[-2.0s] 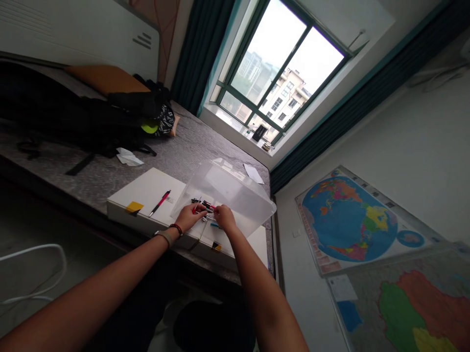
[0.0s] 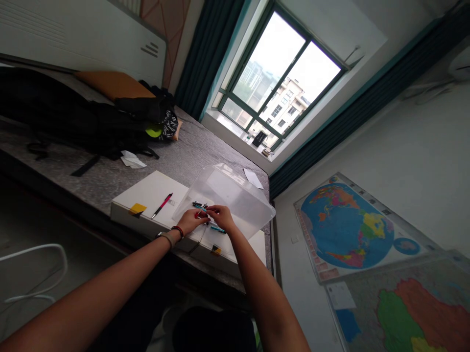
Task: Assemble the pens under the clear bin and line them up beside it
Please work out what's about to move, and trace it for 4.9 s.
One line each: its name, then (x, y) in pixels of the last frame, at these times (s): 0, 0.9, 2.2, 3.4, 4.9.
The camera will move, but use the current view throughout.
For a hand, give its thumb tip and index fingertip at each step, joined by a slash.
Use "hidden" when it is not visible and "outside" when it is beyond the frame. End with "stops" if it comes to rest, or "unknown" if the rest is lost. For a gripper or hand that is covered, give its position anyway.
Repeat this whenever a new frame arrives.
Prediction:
red pen with black grip: (203, 213) (208, 220) (216, 225) stops
left hand: (209, 220)/(207, 217) (213, 222)/(209, 218) (213, 227)/(207, 230) (208, 231)/(218, 222) (210, 227)/(208, 226)
right hand: (208, 211)/(206, 210) (210, 227)/(210, 225) (224, 229)/(222, 227) (220, 224)/(218, 230) (225, 221)/(218, 233)

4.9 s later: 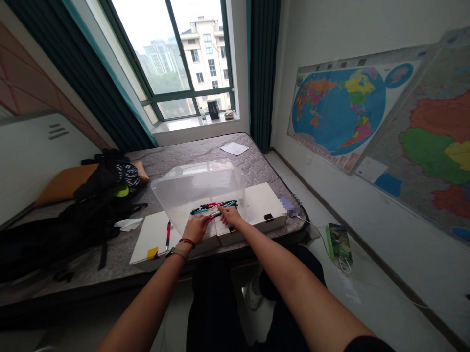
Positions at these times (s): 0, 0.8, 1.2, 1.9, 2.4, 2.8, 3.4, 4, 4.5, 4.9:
red pen with black grip: (213, 216) (211, 216) (210, 217) (210, 213) (210, 212) (209, 213) (145, 241) (155, 238) (163, 234) (164, 231)
left hand: (210, 220)/(210, 220) (206, 219)/(206, 219) (207, 219)/(207, 219) (206, 216)/(207, 214) (206, 216)/(207, 216) (205, 217)/(206, 216) (148, 246)/(143, 240) (153, 237)/(160, 234) (160, 230)/(160, 229) (164, 232)/(163, 230)
right hand: (218, 206)/(221, 218) (216, 213)/(219, 212) (217, 210)/(221, 219) (214, 219)/(219, 215) (214, 218)/(219, 216) (214, 218)/(219, 216) (216, 216)/(220, 215) (217, 213)/(220, 215) stops

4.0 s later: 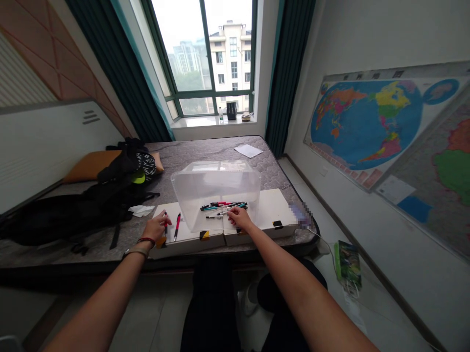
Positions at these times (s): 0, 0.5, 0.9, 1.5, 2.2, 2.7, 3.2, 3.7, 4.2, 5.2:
red pen with black grip: (165, 227) (173, 224) (174, 222) (177, 219) (177, 223) stops
red and black pen barrel: hidden hidden hidden hidden hidden hidden hidden (214, 205) (218, 205) (224, 206)
left hand: (164, 226)/(171, 224) (171, 220)/(171, 219) (174, 223)/(173, 220) (183, 222)/(180, 220) (184, 215)/(178, 206) (218, 217)/(217, 212) (213, 218)/(215, 214) (211, 219)/(212, 216) (210, 217)/(211, 211) (212, 233)/(216, 229)
right hand: (227, 212)/(230, 214) (227, 211)/(230, 214) (228, 210)/(230, 214) (228, 210)/(231, 214) (228, 210)/(231, 214) (229, 210)/(232, 213) (225, 211)/(227, 213) (222, 203)/(217, 204) (218, 203)/(217, 203) (228, 208)/(227, 206)

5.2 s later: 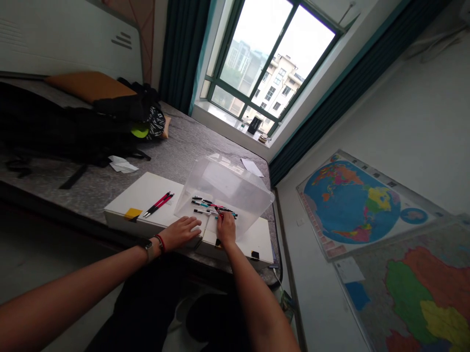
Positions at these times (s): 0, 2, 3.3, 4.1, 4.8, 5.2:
red and black pen barrel: (218, 212) (222, 210) (208, 215) stops
left hand: (194, 234)/(200, 233) (149, 182)/(137, 176) (212, 218)/(208, 216) stops
right hand: (221, 216)/(220, 214) (225, 216)/(223, 213) (226, 220)/(225, 215) stops

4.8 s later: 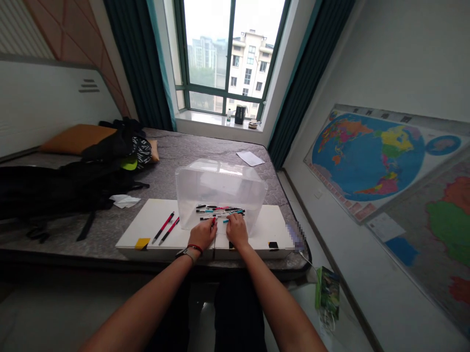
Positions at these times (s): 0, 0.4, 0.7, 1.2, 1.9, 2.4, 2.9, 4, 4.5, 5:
teal pen: (226, 221) (224, 223) (221, 224) (216, 226) stops
right hand: (231, 222)/(227, 218) (232, 224)/(225, 216) (232, 219)/(226, 215) (233, 207)/(229, 207) (230, 209)/(229, 210) (225, 212)/(226, 205) (221, 220)/(222, 216) (221, 209)/(219, 208) (218, 214)/(214, 215) (224, 207)/(223, 205)

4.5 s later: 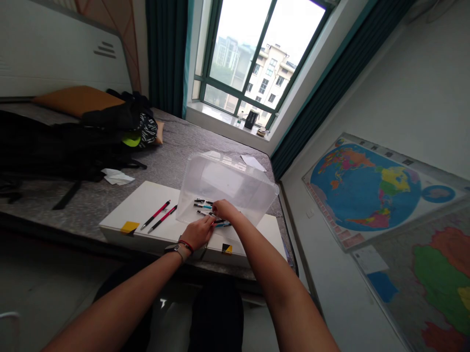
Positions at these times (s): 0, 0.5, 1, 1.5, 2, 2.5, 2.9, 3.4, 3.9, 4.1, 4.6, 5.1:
right hand: (217, 213)/(212, 213) (226, 207)/(225, 205) (229, 216)/(227, 215) (229, 216)/(227, 215) (229, 217)/(227, 213) (226, 220)/(224, 214) (224, 221)/(224, 214) (224, 221)/(224, 216) (231, 198)/(231, 199) (221, 213)/(221, 212) (222, 209)/(219, 208) (226, 215)/(226, 212)

